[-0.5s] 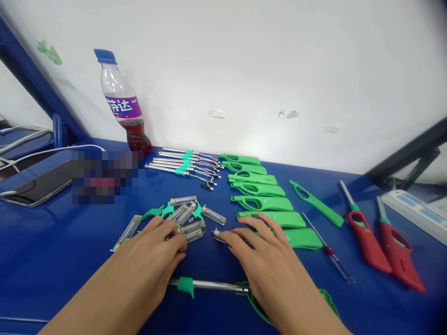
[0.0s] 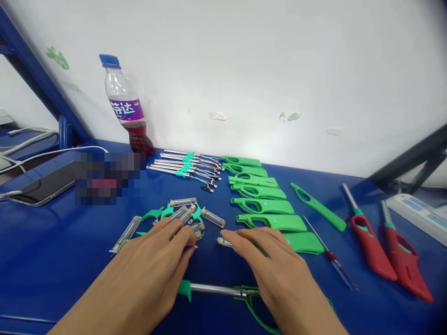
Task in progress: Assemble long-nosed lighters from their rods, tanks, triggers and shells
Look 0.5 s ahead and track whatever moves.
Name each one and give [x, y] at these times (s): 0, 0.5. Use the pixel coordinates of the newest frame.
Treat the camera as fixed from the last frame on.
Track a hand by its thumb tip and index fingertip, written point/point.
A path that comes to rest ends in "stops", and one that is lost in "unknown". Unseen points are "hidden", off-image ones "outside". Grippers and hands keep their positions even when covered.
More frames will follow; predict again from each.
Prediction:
clear plastic lighter fuel tank: [229, 244] [248, 245]
left hand: [189, 244]/[192, 253] [199, 236]/[198, 242]
right hand: [252, 254]/[222, 233] [257, 238]/[246, 220]

